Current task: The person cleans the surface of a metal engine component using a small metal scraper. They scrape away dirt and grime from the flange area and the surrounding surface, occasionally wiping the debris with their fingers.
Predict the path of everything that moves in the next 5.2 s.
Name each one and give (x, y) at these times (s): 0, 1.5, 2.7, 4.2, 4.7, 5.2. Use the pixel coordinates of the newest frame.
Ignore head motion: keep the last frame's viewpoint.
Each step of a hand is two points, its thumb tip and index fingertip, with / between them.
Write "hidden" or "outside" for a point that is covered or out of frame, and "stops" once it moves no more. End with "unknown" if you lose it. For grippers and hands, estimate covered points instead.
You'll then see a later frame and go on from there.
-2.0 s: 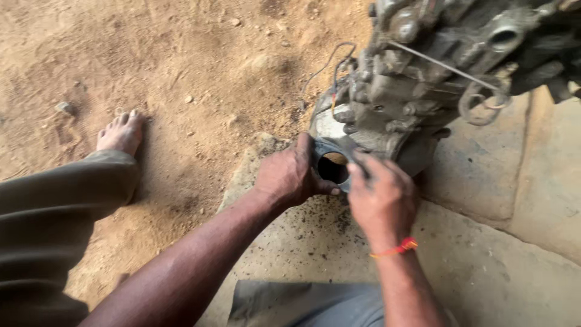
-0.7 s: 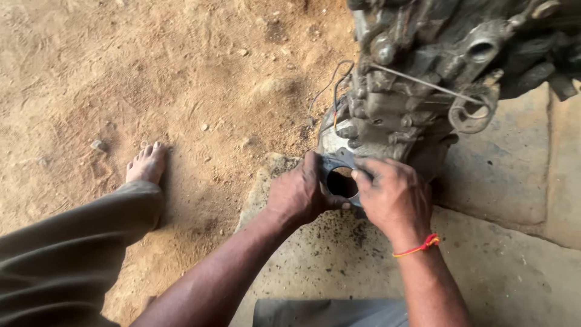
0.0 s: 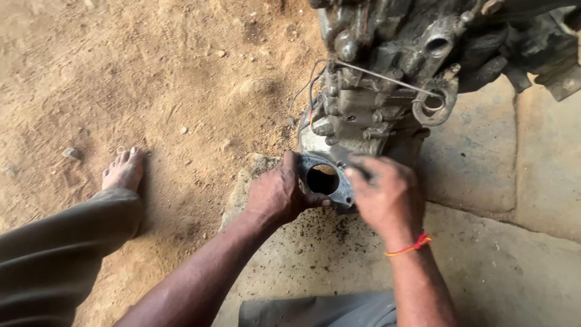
flat metal scraper blade: (350, 162) (362, 143) (354, 138) (336, 159) (337, 153) (342, 156)
right hand: (349, 170)/(354, 160) (367, 158)/(372, 145) (363, 149)/(357, 148) (330, 165)/(326, 158) (333, 161)/(331, 152) (342, 165)/(341, 159)

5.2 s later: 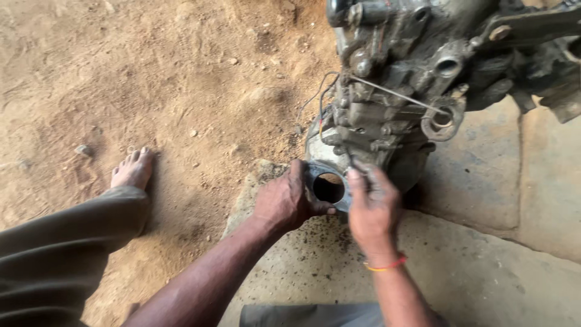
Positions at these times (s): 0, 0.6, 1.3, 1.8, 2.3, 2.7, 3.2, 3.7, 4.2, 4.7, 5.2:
flat metal scraper blade: (351, 162) (346, 167) (348, 168) (333, 170) (330, 183) (358, 168) (366, 176) (375, 174) (383, 178) (366, 173) (366, 177)
right hand: (352, 170)/(350, 165) (348, 174)/(346, 171) (351, 175)/(353, 170) (336, 177)/(339, 170) (336, 191)/(338, 187) (363, 177)/(368, 172) (364, 186)/(369, 178) (374, 181)/(379, 173) (380, 185)/(389, 173) (370, 186)/(375, 175) (364, 183)/(369, 173)

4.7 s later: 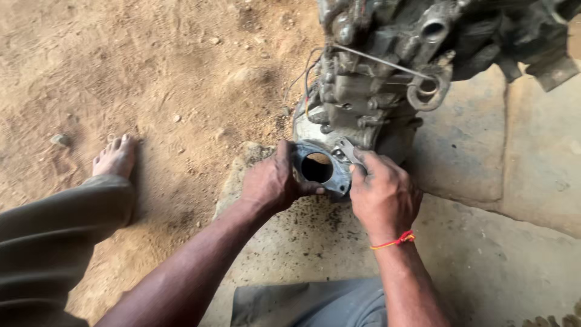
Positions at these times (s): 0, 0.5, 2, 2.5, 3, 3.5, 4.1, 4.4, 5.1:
flat metal scraper blade: (351, 154) (351, 158) (405, 158) (389, 154) (384, 150) (386, 150) (389, 149) (383, 149) (375, 153)
right hand: (356, 167)/(361, 156) (350, 165)/(354, 154) (397, 150)/(404, 150) (385, 148)/(390, 142) (375, 144)/(382, 142) (366, 147)/(385, 141) (371, 141)/(385, 138) (368, 142)/(381, 140) (359, 147)/(372, 145)

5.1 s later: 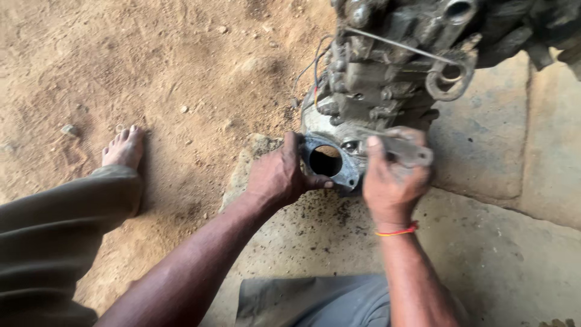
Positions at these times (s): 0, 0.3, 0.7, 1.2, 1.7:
flat metal scraper blade: (390, 144) (404, 146) (417, 142) (414, 142) (408, 145)
right hand: (374, 138)/(387, 137) (384, 138)/(400, 136) (400, 134)/(416, 132) (397, 135)/(409, 133) (390, 135)/(403, 135)

